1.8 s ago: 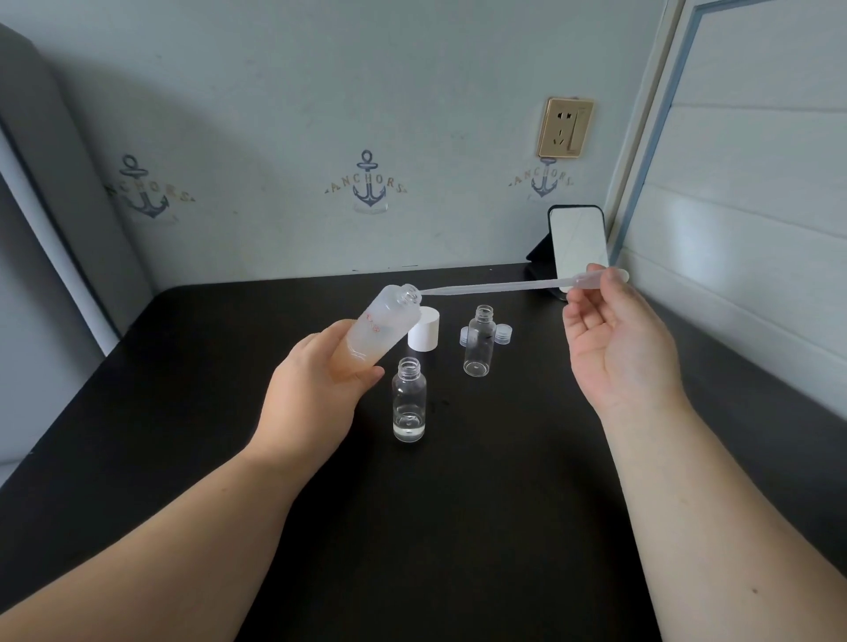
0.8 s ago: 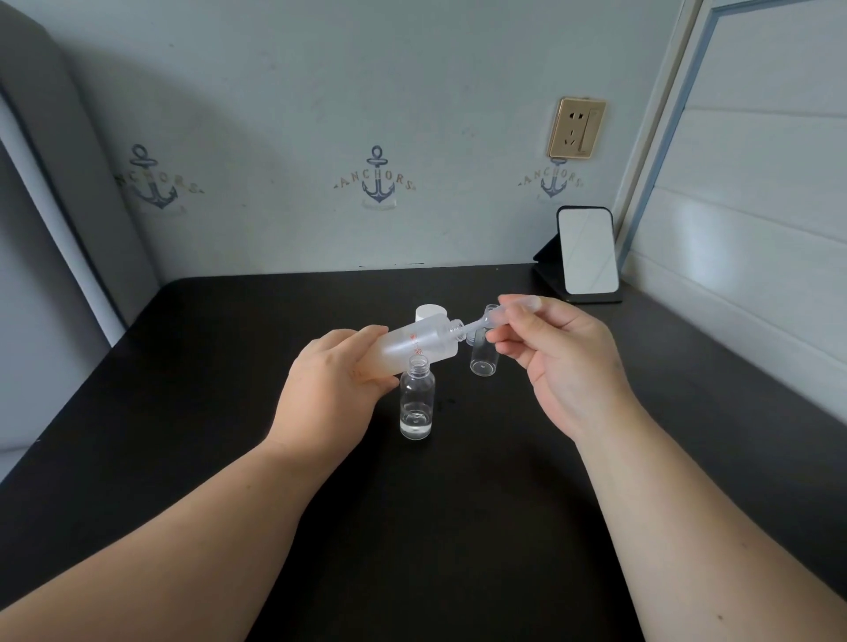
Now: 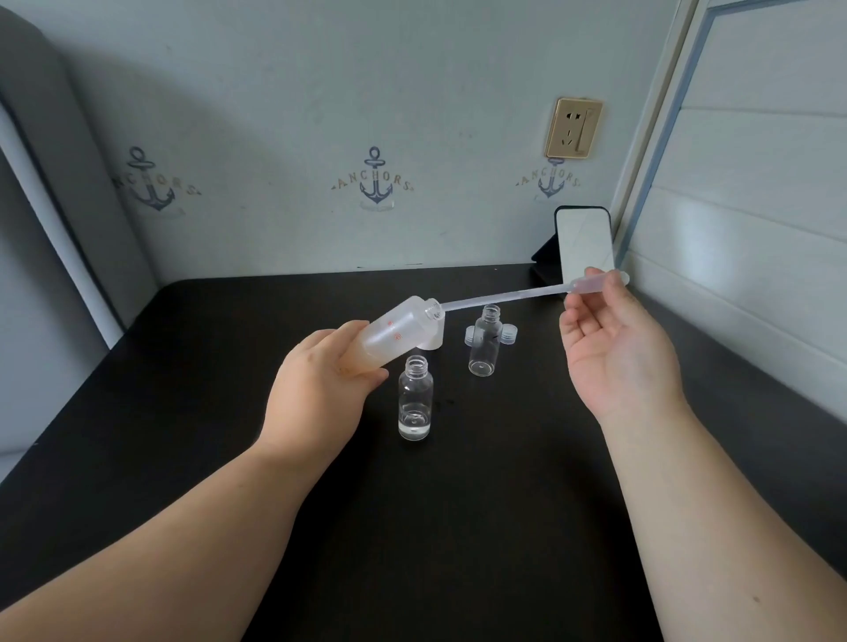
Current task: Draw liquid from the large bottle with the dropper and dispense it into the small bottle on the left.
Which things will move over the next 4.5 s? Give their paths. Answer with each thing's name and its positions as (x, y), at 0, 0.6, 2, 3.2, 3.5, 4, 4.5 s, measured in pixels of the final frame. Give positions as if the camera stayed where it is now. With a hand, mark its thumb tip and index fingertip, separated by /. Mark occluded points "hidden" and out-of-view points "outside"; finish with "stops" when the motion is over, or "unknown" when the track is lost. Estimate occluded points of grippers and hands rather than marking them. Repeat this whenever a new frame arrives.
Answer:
large frosted orange bottle: (384, 340) (367, 328) stops
plastic dropper: (527, 294) (527, 307) (527, 316) (527, 323) (530, 316) (528, 308) (509, 296)
left hand: (377, 367)/(372, 327) (386, 356)/(369, 344) (433, 407)/(416, 377) (427, 408)/(419, 377) (433, 409)/(410, 383) (343, 347)/(348, 338) (386, 360)/(367, 330)

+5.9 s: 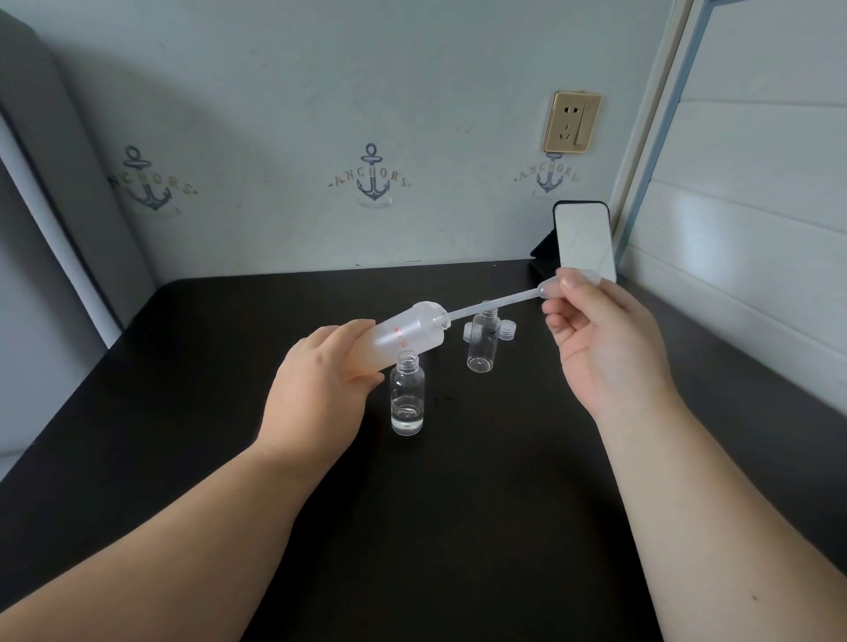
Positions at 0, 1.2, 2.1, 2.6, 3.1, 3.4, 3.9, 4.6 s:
large frosted orange bottle: (388, 343) (378, 335) (354, 327) stops
plastic dropper: (500, 302) (528, 288) (520, 312) (522, 311) (526, 314) (519, 318) (518, 321) (528, 309)
left hand: (370, 373)/(369, 323) (366, 368)/(359, 320) (374, 353)/(350, 322) (376, 371)/(386, 363) (415, 403)/(414, 380) (415, 404)/(415, 374) (418, 405)/(418, 376) (427, 404)/(410, 383)
right hand: (561, 282)/(555, 277) (601, 271)/(583, 275) (591, 273)/(574, 275) (593, 273)/(578, 273) (593, 273)/(582, 272) (581, 279)/(571, 276) (577, 282)/(575, 280) (599, 276)/(587, 279)

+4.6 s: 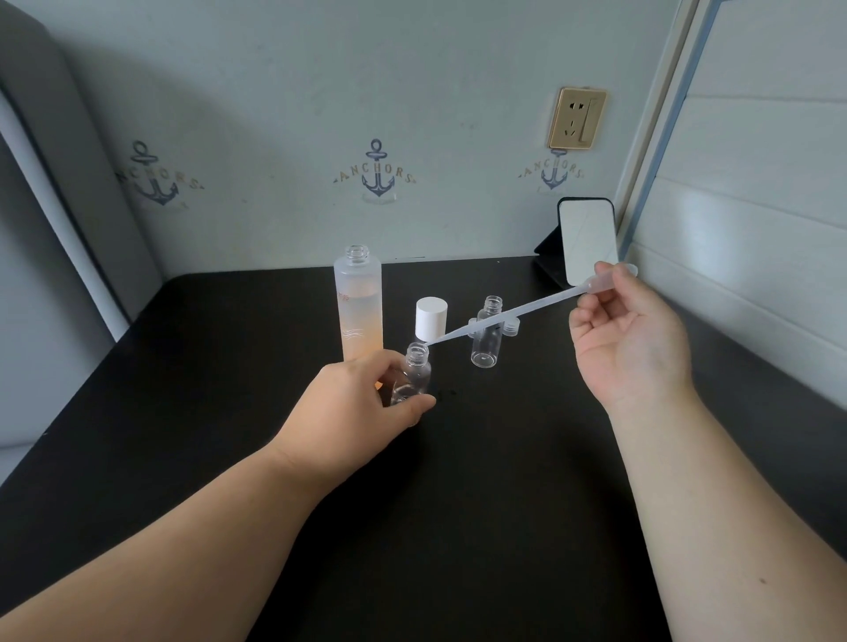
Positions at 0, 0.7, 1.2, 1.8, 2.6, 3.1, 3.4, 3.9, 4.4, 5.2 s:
large frosted orange bottle: (360, 319) (360, 319) (365, 319) (379, 323) (393, 337) (394, 340) (392, 339) (375, 323) (364, 316) (358, 319)
plastic dropper: (532, 304) (524, 297) (519, 272) (533, 277) (476, 311) (480, 311) (504, 302) (536, 283) (528, 306) (526, 306)
left hand: (431, 397)/(415, 377) (359, 338)/(329, 299) (379, 343)/(357, 309) (375, 355)/(371, 314) (379, 363)/(375, 314) (378, 364)/(376, 315) (377, 365)/(376, 316) (370, 351)/(368, 319) (378, 344)/(356, 318) (343, 346)/(352, 332)
right hand: (603, 272)/(591, 275) (598, 275)/(584, 278) (600, 269)/(587, 271) (607, 266)/(595, 266) (532, 291)/(527, 284) (539, 284)/(529, 284) (576, 273)/(561, 281) (619, 268)/(601, 270) (599, 264)/(583, 271) (596, 266)/(579, 272)

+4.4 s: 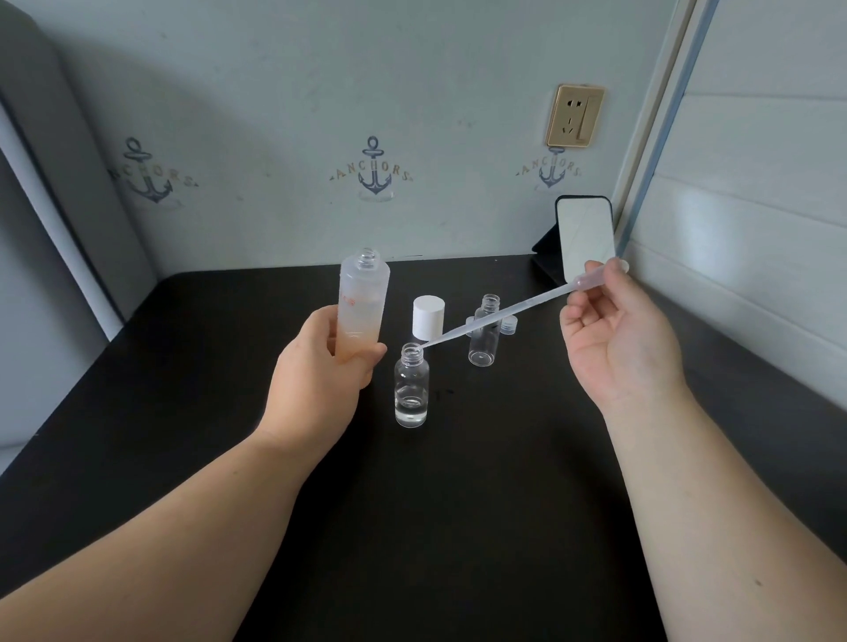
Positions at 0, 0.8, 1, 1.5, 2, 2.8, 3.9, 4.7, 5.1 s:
large frosted orange bottle: (360, 315) (354, 318) (354, 318) (354, 318) (354, 318) (354, 318) (355, 319) (373, 323) (386, 333)
plastic dropper: (525, 304) (524, 304) (525, 305) (528, 307) (524, 315) (528, 307) (509, 280) (528, 277) (505, 296)
left hand: (375, 344)/(353, 317) (339, 345)/(348, 331) (411, 377)/(406, 363) (420, 395)/(416, 373) (416, 396)/(417, 367) (423, 397)/(418, 373) (378, 338)/(352, 304) (372, 354)/(368, 313) (372, 364)/(365, 309)
right hand: (597, 262)/(581, 270) (594, 264)/(577, 270) (596, 265)/(580, 270) (595, 266)/(582, 273) (588, 270)/(589, 275) (599, 271)/(586, 270) (591, 267)/(580, 275) (607, 263)/(592, 265) (567, 275)/(561, 276)

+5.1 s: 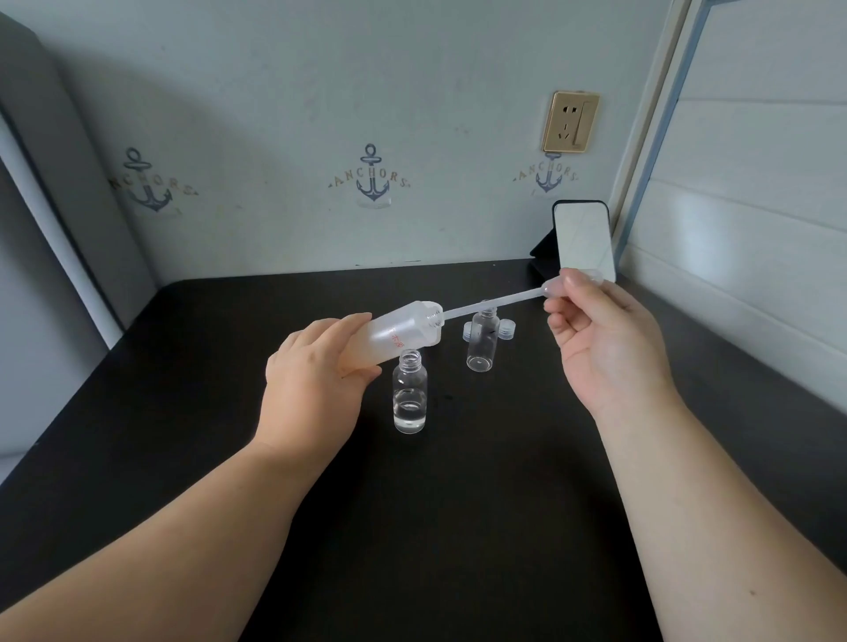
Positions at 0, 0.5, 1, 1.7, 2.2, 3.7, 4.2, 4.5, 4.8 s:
large frosted orange bottle: (384, 339) (390, 344) (387, 343) (370, 327) (353, 324) stops
plastic dropper: (502, 302) (457, 328) (478, 312) (529, 282) (526, 306) (528, 309) (523, 318) stops
left hand: (370, 370)/(363, 316) (375, 373)/(372, 318) (375, 372)/(368, 319) (371, 357)/(359, 314) (373, 345)/(350, 317) (416, 400)/(416, 376) stops
right hand: (563, 280)/(557, 281) (509, 301)/(504, 299) (541, 287)/(527, 291) (606, 269)/(592, 277) (597, 272)/(580, 276) (591, 269)/(585, 275) (586, 275)/(580, 277) stops

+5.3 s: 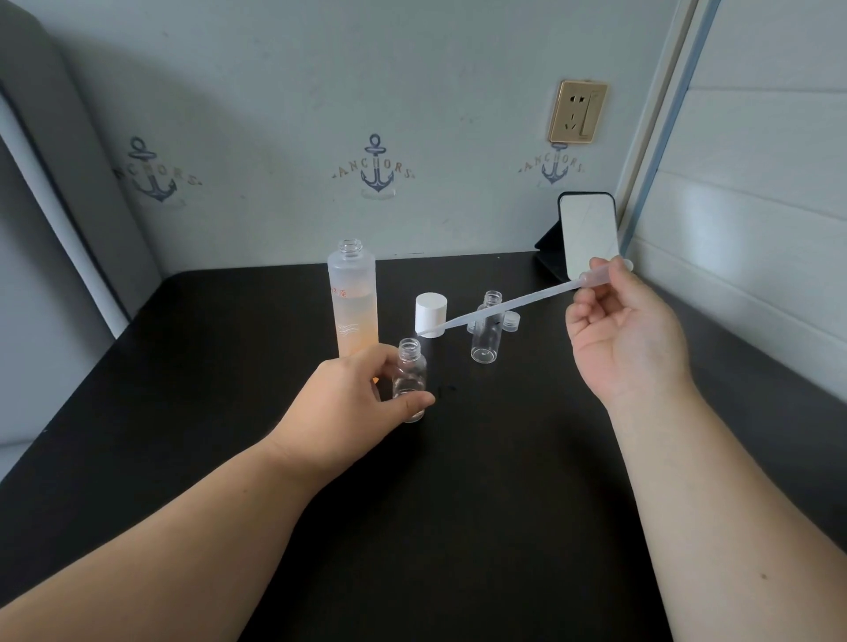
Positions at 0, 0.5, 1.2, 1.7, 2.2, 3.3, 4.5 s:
large frosted orange bottle: (355, 314) (355, 314) (354, 314) (366, 314) (372, 319) (387, 333) (358, 314)
plastic dropper: (528, 299) (514, 291) (501, 294) (505, 266) (524, 277) (468, 304) (524, 294)
left hand: (429, 394)/(411, 368) (377, 332)/(381, 353) (380, 336)/(344, 300) (379, 343)/(369, 306) (365, 350)/(362, 307) (373, 361)/(366, 308) (371, 339)/(362, 312)
right hand: (602, 265)/(588, 271) (591, 267)/(578, 273) (579, 270)/(566, 279) (592, 265)/(575, 266) (598, 265)/(588, 262) (525, 286)/(514, 285) (600, 264)/(589, 275)

